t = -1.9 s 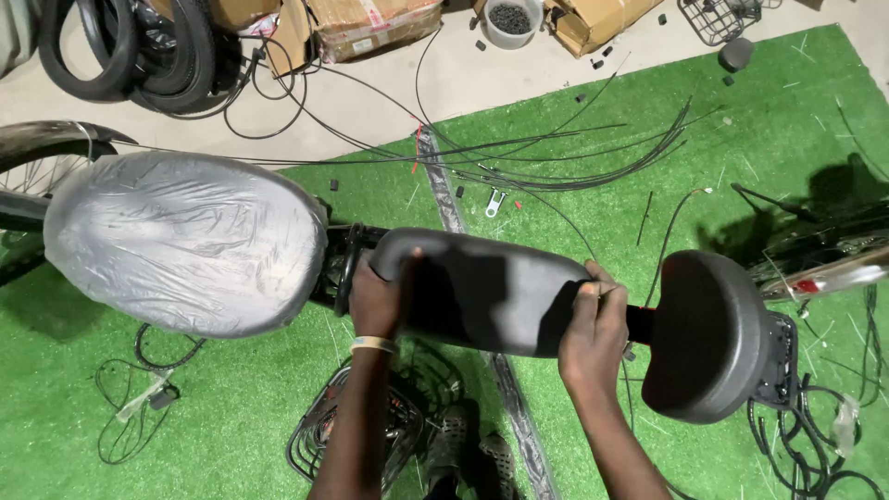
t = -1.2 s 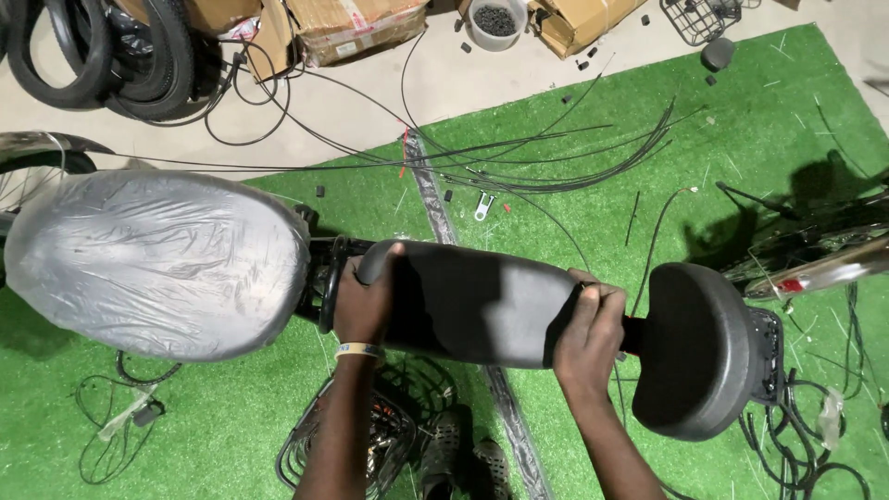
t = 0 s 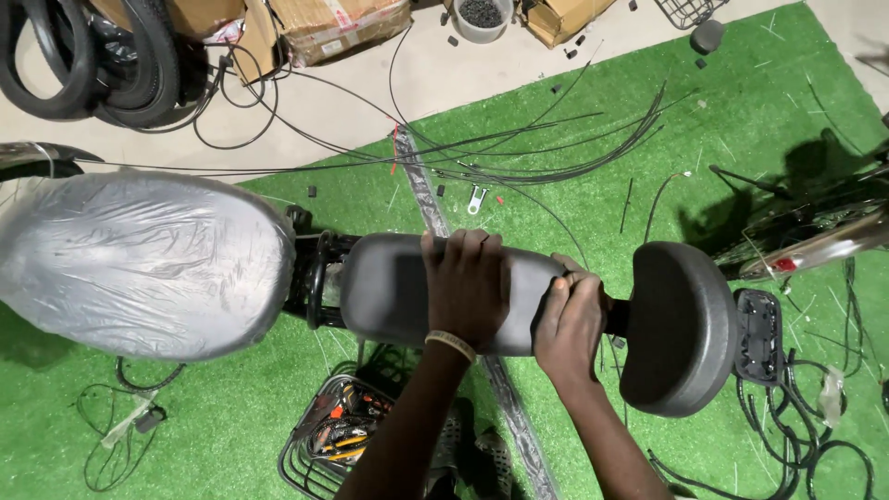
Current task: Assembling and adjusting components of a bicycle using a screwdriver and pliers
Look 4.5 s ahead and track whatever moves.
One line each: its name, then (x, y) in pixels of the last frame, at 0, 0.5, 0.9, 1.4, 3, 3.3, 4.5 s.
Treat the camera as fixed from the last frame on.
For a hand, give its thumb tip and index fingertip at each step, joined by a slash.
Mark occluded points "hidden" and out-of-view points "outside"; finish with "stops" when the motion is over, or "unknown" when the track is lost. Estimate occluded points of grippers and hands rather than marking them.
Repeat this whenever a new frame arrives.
black wire basket of tools: (344, 439) (344, 439) (344, 439) (344, 439) (531, 479) (664, 405) (529, 72)
left hand: (509, 259)/(497, 239) (514, 240)/(500, 235) (524, 231)/(508, 241) (538, 332)/(512, 291) unknown
right hand: (563, 282)/(560, 285) (563, 304)/(562, 312) (569, 286)/(567, 288) (578, 333)/(572, 330) (590, 432)/(587, 433) (731, 386)/(720, 385) (552, 43)/(557, 51)

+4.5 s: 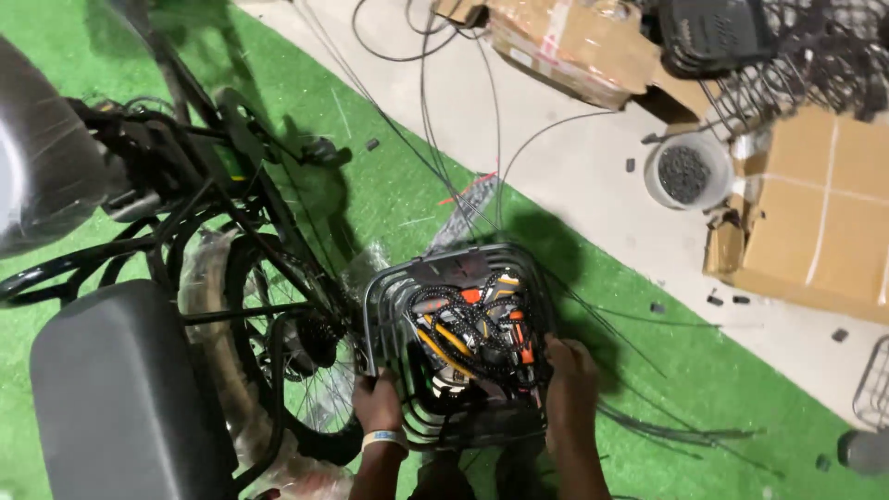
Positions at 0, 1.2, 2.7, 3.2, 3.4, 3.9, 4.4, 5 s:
black wire basket of tools: (463, 347) (401, 340) (454, 461) stops
orange and black screwdriver: (518, 333) (518, 333) (434, 330) (424, 311) (430, 316) (430, 355) (408, 322) (400, 372)
left hand: (390, 370)/(385, 377) (408, 372)/(404, 374) (363, 348)/(367, 348) (341, 366)/(356, 360) (338, 372)/(344, 361) (335, 384)/(343, 373) (325, 399)/(340, 388) (329, 420)/(328, 402)
right hand: (550, 341)/(546, 352) (434, 271)/(439, 276) (441, 308)/(427, 288) (429, 288)/(410, 277) (427, 294)/(416, 276) (413, 317)/(406, 308) (400, 254)/(401, 264) (395, 293)/(395, 300)

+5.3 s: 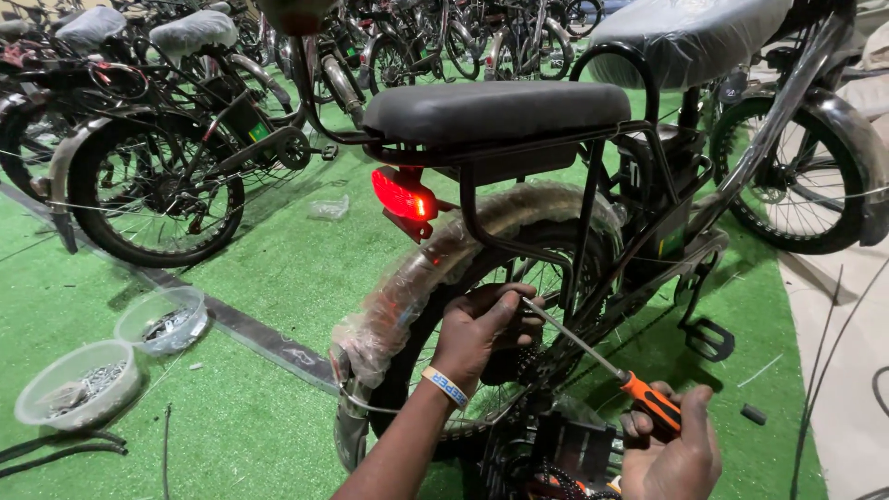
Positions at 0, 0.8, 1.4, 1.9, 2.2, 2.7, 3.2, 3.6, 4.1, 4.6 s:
orange and black screwdriver: (624, 378) (554, 378) (516, 360) (510, 341) (525, 325) (523, 329) (513, 308) (516, 308) (509, 307) (500, 301)
small dark screw: (524, 299) (515, 286) (524, 254) (530, 231) (534, 219) (521, 218) (502, 193) (502, 197) (491, 193) (481, 185)
left hand: (518, 294)/(533, 292) (509, 276)/(527, 284) (476, 245)/(495, 259) (469, 217)/(493, 235) (464, 207)/(462, 196) (417, 170)/(409, 76) (450, 154)/(467, 71) (455, 122)/(462, 61) (450, 111)/(458, 62) (441, 125)/(459, 66)
right hand: (704, 389)/(678, 400) (573, 393)/(559, 385) (515, 367)/(513, 356) (503, 336)/(501, 327) (524, 333)/(516, 325) (519, 339)/(513, 332) (513, 319)/(508, 313) (514, 318)/(509, 314) (507, 319)/(501, 314) (498, 314)/(492, 309)

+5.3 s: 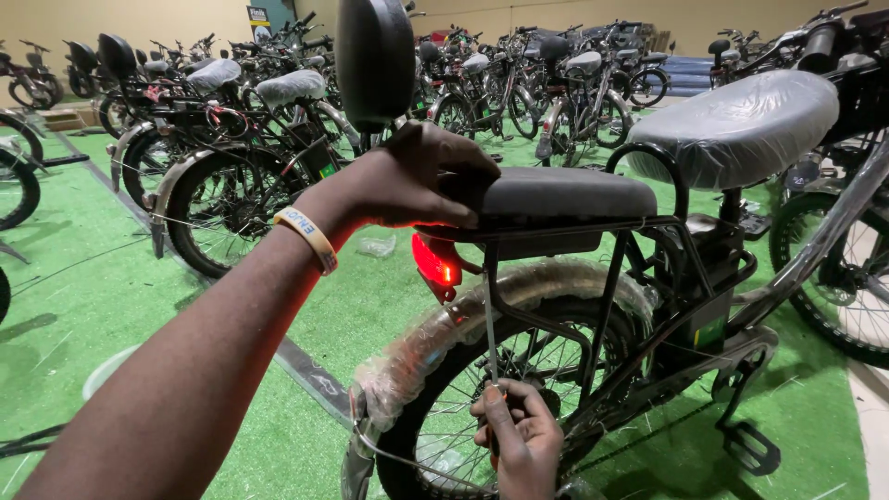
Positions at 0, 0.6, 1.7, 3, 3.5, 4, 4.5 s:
orange and black screwdriver: (495, 382) (499, 381) (527, 366) (472, 346) (461, 343) (465, 340) (469, 383)
small dark screw: (506, 272) (500, 274) hidden hidden hidden hidden (477, 280)
left hand: (467, 222)/(500, 174) (475, 231)/(500, 179) (475, 208)/(480, 184) stops
right hand: (491, 392)/(489, 386) (495, 390)/(495, 384) (521, 378)/(521, 370) (468, 353)/(457, 362) (461, 350)/(448, 354) (460, 347)/(451, 362) (466, 392)/(455, 396)

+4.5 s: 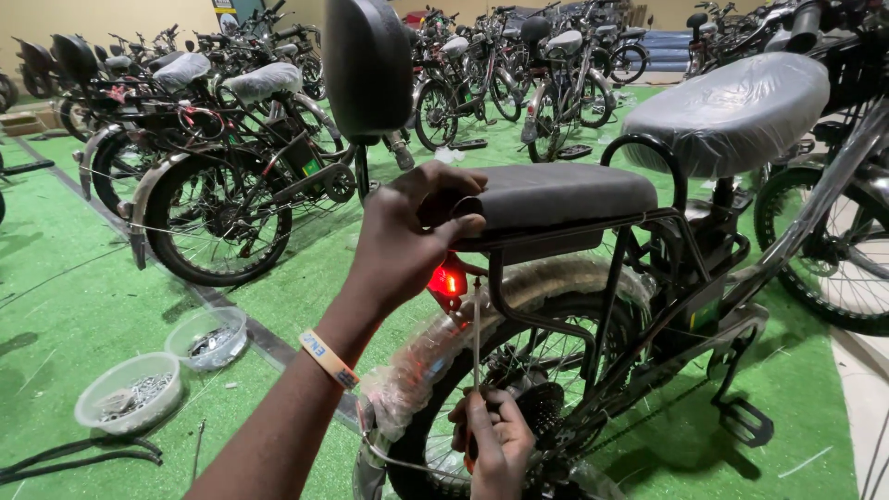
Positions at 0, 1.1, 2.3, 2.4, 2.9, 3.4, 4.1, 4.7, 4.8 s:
orange and black screwdriver: (476, 386) (609, 241) (559, 279) (558, 278) (578, 274) (572, 273) (611, 263) (610, 278) (600, 289)
small dark screw: (478, 282) (607, 85) (540, 164) (543, 161) (569, 149) (565, 157) (624, 144) (611, 162) (599, 176)
left hand: (480, 222)/(476, 190) (499, 259)/(491, 252) (514, 281)/(500, 254) (508, 278)/(487, 248) (501, 279)/(494, 257) (502, 282)/(484, 267) (491, 230)/(448, 194) (494, 235)/(475, 186) (494, 241)/(484, 186)
right hand: (474, 395)/(463, 400) (606, 246)/(598, 251) (559, 288)/(554, 291) (558, 288)/(553, 290) (576, 283)/(570, 289) (571, 283)/(564, 287) (609, 270)/(596, 278) (605, 285)/(597, 293) (597, 300)/(589, 306)

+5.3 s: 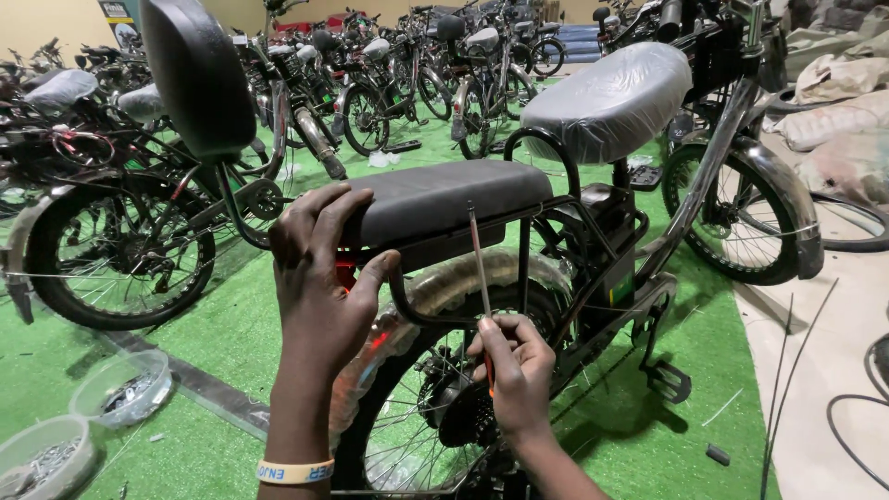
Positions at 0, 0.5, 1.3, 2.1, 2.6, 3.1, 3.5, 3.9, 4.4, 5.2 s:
black padded passenger seat cushion: (433, 199) (447, 196) (454, 203) (453, 208) (452, 201) (448, 204) (444, 202) (443, 202) (445, 203) (440, 209)
orange and black screwdriver: (488, 314) (502, 342) (453, 347) (422, 376) (420, 379) (415, 389) (407, 396) (410, 397) (420, 392) (424, 390)
small dark screw: (469, 206) (486, 232) (411, 247) (405, 259) hidden hidden hidden hidden hidden (412, 275)
left hand: (391, 257)/(368, 201) (394, 238)/(367, 186) (391, 235)/(359, 192) (387, 238)/(358, 192) (383, 226)/(357, 186) (380, 233)/(359, 185) (342, 237)/(346, 186) (346, 232)/(347, 185) (351, 233)/(350, 189) (367, 255)/(357, 215)
right hand: (485, 324)/(479, 329) (498, 353)/(491, 359) (453, 359)/(447, 359) (419, 381)/(413, 393) (418, 386)/(412, 394) (413, 397)/(409, 398) (403, 401)/(396, 408) (406, 405)/(399, 409) (417, 398)/(409, 405) (420, 398)/(415, 407)

